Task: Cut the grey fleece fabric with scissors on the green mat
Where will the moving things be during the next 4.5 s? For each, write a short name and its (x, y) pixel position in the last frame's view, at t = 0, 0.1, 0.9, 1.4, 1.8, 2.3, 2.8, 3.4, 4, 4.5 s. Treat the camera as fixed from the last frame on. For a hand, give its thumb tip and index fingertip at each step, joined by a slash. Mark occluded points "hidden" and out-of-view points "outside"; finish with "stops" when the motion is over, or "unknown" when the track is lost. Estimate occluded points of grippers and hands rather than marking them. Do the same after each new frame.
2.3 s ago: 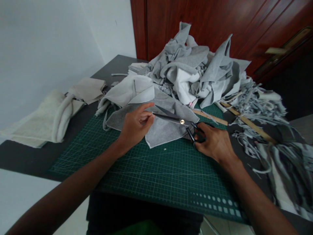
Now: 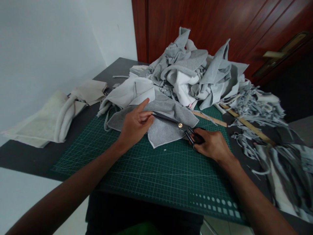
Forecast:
left hand: (156, 118)/(149, 99) (157, 118)/(149, 99) (148, 109)/(149, 100) (155, 113)/(149, 98) (155, 113)/(148, 98) (154, 113)/(150, 100) (154, 113)/(150, 101) (154, 114)/(154, 104) stops
right hand: (196, 141)/(193, 138) (197, 141)/(193, 138) (196, 143)/(193, 142) (198, 138)/(198, 137) (198, 137)/(197, 135) (198, 135)/(198, 134) (198, 136)/(198, 134) (198, 137)/(197, 136) (197, 136)/(197, 135) (198, 138)/(196, 136)

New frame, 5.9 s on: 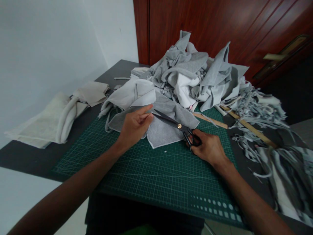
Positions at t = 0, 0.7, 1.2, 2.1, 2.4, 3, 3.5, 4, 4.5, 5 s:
left hand: (154, 116)/(153, 106) (154, 116)/(151, 105) (154, 117)/(153, 108) (153, 116)/(149, 105) (153, 117)/(150, 105) (152, 117)/(150, 107) (153, 118)/(151, 108) (155, 117)/(143, 99) (153, 116)/(142, 98) (154, 117)/(144, 98)

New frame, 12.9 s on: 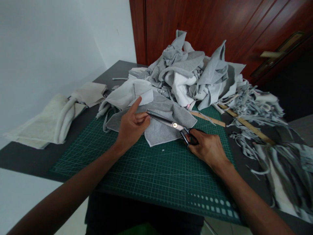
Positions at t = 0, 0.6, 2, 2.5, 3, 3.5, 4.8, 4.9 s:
black scissors with brass pivot: (175, 125) (175, 125) (181, 119) (180, 121) (180, 120) (180, 119) (176, 123) (176, 122)
grey fleece fabric piece: (156, 123) (156, 123) (152, 121) (152, 121) (152, 121) (153, 120) (152, 117) (152, 117)
right hand: (191, 139)/(191, 141) (192, 141)/(191, 141) (191, 136)/(192, 137) (191, 137)/(191, 138) (191, 136)/(191, 137) (186, 135)/(189, 137) (178, 140)/(185, 143) (179, 139)/(185, 142)

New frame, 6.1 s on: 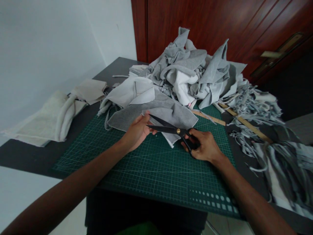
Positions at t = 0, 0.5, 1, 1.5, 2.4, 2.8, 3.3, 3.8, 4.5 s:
black scissors with brass pivot: (179, 131) (176, 134) (175, 140) (176, 132) (175, 133) (172, 140) (174, 137) (176, 134) (178, 133)
left hand: (152, 112)/(152, 120) (147, 104)/(142, 115) (145, 105)/(142, 114) (146, 105)/(139, 114) (140, 103)/(144, 107) (141, 104)/(144, 108) (141, 104)/(146, 106) (144, 105)/(149, 107) (146, 106)/(148, 111)
right hand: (185, 145)/(188, 142) (190, 145)/(192, 143) (190, 148)/(191, 146) (190, 144)/(191, 141) (193, 146)/(194, 144) (191, 150)/(188, 147) (185, 154)/(189, 149) (185, 153)/(190, 148) (185, 155)/(194, 148)

